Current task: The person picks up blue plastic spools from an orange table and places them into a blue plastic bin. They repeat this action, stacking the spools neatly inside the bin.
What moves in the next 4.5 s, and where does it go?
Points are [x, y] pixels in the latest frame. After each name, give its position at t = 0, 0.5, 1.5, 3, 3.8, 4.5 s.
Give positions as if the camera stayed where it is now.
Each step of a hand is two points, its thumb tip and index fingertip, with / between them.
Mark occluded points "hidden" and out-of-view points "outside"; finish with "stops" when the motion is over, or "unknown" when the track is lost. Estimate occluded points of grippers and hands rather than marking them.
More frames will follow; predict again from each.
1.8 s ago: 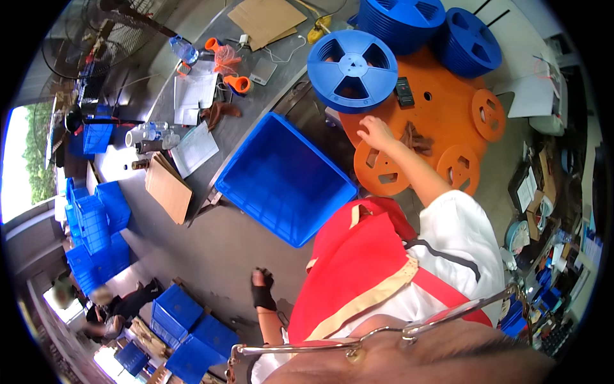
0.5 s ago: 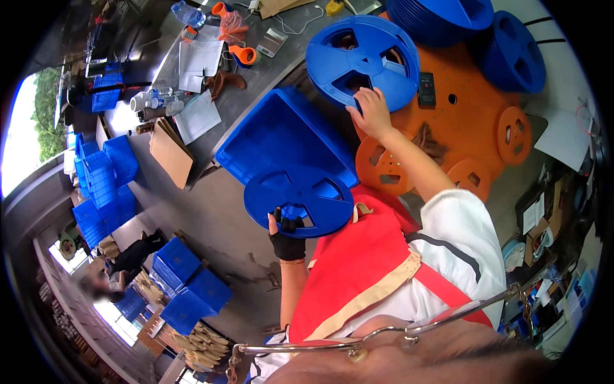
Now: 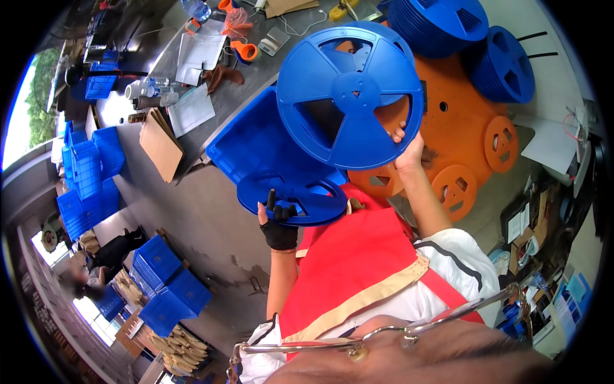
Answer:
stack of blue plastic spools: [292, 199] [302, 191] [291, 199] [279, 202] [286, 196] [288, 189]
blue plastic spool: [351, 95] [293, 165] [292, 193] hidden hidden hidden
blue plastic spool: [370, 60] [370, 60] [361, 78] [279, 194] [285, 191] hidden
blue plastic spool: hidden hidden hidden [370, 62] [358, 100] [287, 177]
left hand: [258, 203]/[272, 190] [283, 201]/[294, 177] [252, 208]/[268, 190] [253, 222]/[261, 214] [258, 207]/[271, 188] [260, 208]/[275, 201]
right hand: [413, 122]/[404, 125] [323, 182]/[323, 175] [424, 103]/[409, 106] [356, 110]/[361, 94] [416, 126]/[406, 128] [309, 178]/[308, 173]

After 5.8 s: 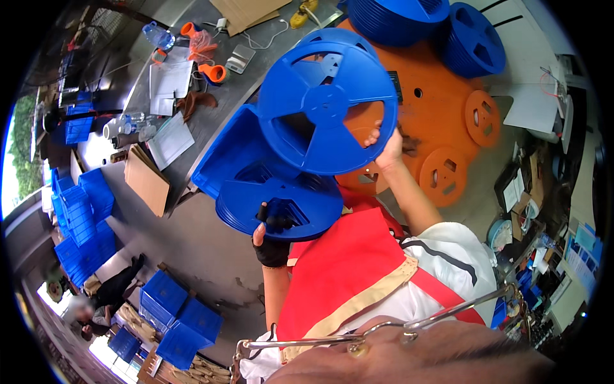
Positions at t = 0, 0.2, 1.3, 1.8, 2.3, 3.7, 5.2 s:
stack of blue plastic spools: [278, 202] [282, 199] [277, 209] [279, 202] [284, 198] [280, 188] [266, 205]
blue plastic spool: [326, 106] [301, 123] [278, 201] [279, 194] hidden hidden hidden
blue plastic spool: [334, 64] [334, 64] [319, 64] [313, 110] [285, 185] hidden hidden
blue plastic spool: hidden hidden [335, 65] [335, 65] [335, 65] [279, 175] [274, 191]
blue plastic spool: hidden hidden hidden hidden hidden [328, 63] [268, 187]
left hand: [263, 226]/[265, 201] [267, 227]/[270, 198] [257, 237]/[258, 226] [260, 227]/[264, 210] [258, 232]/[266, 215] [261, 222]/[272, 205] [249, 235]/[261, 215]
right hand: [391, 120]/[379, 124] [358, 131]/[344, 140] [348, 98]/[351, 97] [379, 117]/[366, 123] [304, 141]/[305, 136] [294, 221]/[287, 209] [308, 200]/[301, 192]

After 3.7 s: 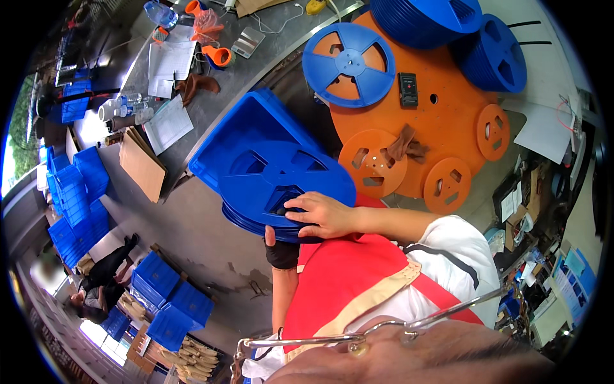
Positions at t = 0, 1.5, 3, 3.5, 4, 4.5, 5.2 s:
stack of blue plastic spools: [286, 194] [270, 213] [274, 201] [274, 200] [256, 200] [284, 159] [304, 157]
blue plastic spool: [286, 180] [278, 195] hidden hidden hidden hidden hidden
blue plastic spool: [349, 63] [278, 207] [272, 186] [273, 190] [255, 195] hidden hidden
stack of blue plastic spools: [427, 13] [427, 13] outside [404, 32] [358, 82] [348, 87] [348, 87]
blue plastic spool: hidden [461, 14] outside [411, 31] [363, 82] stops
left hand: [265, 230]/[276, 210] [252, 242]/[264, 221] [258, 245]/[259, 234] [257, 243]/[258, 232] [255, 229]/[252, 218] [292, 169]/[292, 170] [306, 170]/[295, 171]
right hand: [300, 232]/[293, 219] [318, 217]/[309, 205] [384, 13]/[395, 12] [393, 95]/[394, 84] [359, 137]/[354, 123] [356, 144]/[353, 126] [358, 142]/[354, 125]

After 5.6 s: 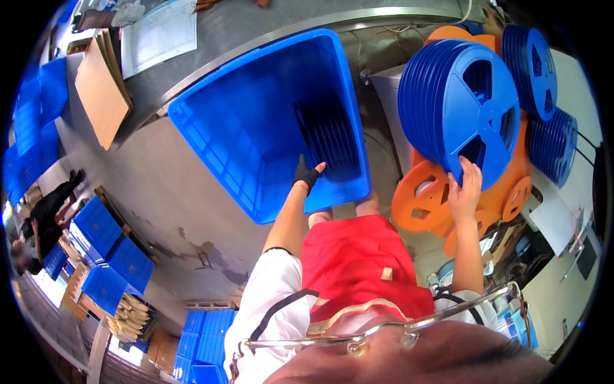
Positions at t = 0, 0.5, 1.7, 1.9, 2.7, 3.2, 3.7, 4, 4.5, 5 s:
stack of blue plastic spools: [326, 137] [371, 167] stops
stack of blue plastic spools: [460, 113] [460, 113] [460, 113] [460, 113] [460, 113] [460, 113] [460, 113] [460, 113] [460, 113] [411, 161]
blue plastic spool: [485, 117] [448, 164] [368, 302] [369, 296] hidden hidden hidden hidden hidden hidden
blue plastic spool: hidden hidden [476, 114] [505, 151] [406, 281] [333, 295] [368, 285] hidden hidden hidden
blue plastic spool: hidden hidden hidden hidden hidden [518, 149] [518, 202] hidden hidden hidden
blue plastic spool: hidden hidden hidden hidden hidden hidden hidden [491, 122] [491, 122] [465, 137]
left hand: [325, 165]/[301, 155] [297, 194]/[336, 180] [291, 310]/[309, 288] [288, 312]/[306, 287] [347, 329]/[369, 294] [283, 328]/[293, 306] [318, 323]/[340, 279] [359, 348]/[378, 292] [282, 343]/[297, 328] [327, 327]/[340, 286]
right hand: [453, 173]/[461, 160] [505, 234]/[494, 234] [433, 170]/[447, 155] [481, 211]/[487, 197] [402, 308]/[403, 297] [433, 164]/[445, 153] [512, 204]/[500, 208] [409, 310]/[412, 294] [425, 155]/[441, 138] [518, 202]/[504, 199]

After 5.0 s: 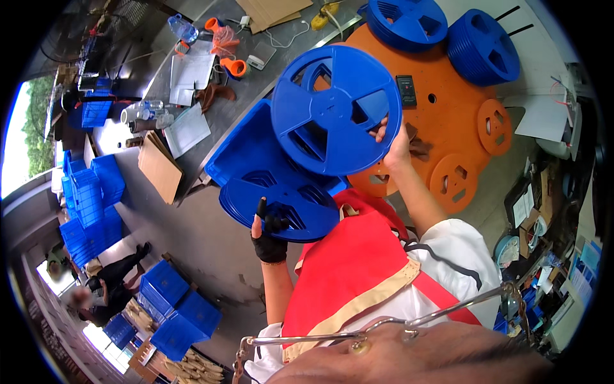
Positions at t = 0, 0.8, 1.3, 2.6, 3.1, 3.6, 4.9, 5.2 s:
stack of blue plastic spools: [316, 130] [273, 197] [277, 198] [274, 198] [283, 188] [275, 204] [284, 199] [274, 207]
blue plastic spool: [334, 108] [276, 207] [280, 196] hidden hidden hidden hidden hidden
blue plastic spool: hidden [351, 90] [339, 99] [278, 197] [287, 186] hidden hidden hidden
blue plastic spool: hidden hidden hidden [337, 88] [300, 143] [278, 204] hidden hidden
blue plastic spool: hidden hidden hidden [344, 91] [344, 91] [344, 91] [287, 193] [275, 199]
left hand: [255, 216]/[263, 199] [244, 236]/[251, 224] [251, 219]/[260, 201] [252, 231]/[257, 220] [267, 216]/[276, 198] [249, 242]/[255, 229] [254, 228]/[265, 211] [247, 243]/[255, 230]
right hand: [403, 115]/[384, 121] [349, 138]/[354, 123] [397, 114]/[381, 116] [365, 119]/[363, 117] [337, 167]/[331, 162] [341, 144]/[344, 128] [303, 170]/[302, 163] [350, 145]/[354, 128]

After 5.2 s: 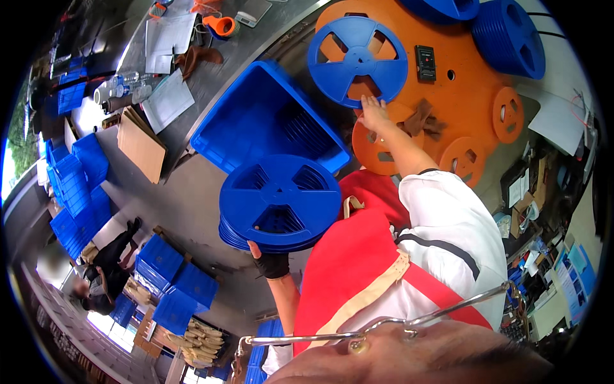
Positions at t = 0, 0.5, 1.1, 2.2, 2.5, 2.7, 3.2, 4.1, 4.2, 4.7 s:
stack of blue plastic spools: [280, 204] [259, 200] [254, 170] [286, 144] [284, 145] stops
blue plastic spool: [280, 194] [267, 192] hidden hidden hidden hidden hidden hidden hidden hidden
blue plastic spool: [359, 60] [325, 86] [271, 157] hidden hidden hidden hidden hidden hidden hidden
stack of blue plastic spools: [439, 8] [439, 8] [439, 8] [439, 8] [439, 8] [439, 8] outside outside outside [370, 44]
left hand: [249, 241]/[257, 224] [252, 223]/[255, 208] [272, 184]/[273, 179] [291, 158]/[280, 161] [291, 161]/[278, 164] [292, 161]/[280, 164] [290, 161]/[278, 167] [283, 170]/[276, 181] [281, 176]/[275, 186] [286, 185]/[282, 185]
right hand: [357, 116]/[362, 97] [407, 96]/[384, 103] [296, 144]/[296, 153] [331, 160]/[331, 162] [332, 154]/[332, 156] [335, 140]/[334, 138] outside [406, 8]/[409, 6] [394, 26]/[397, 21] [359, 93]/[363, 84]

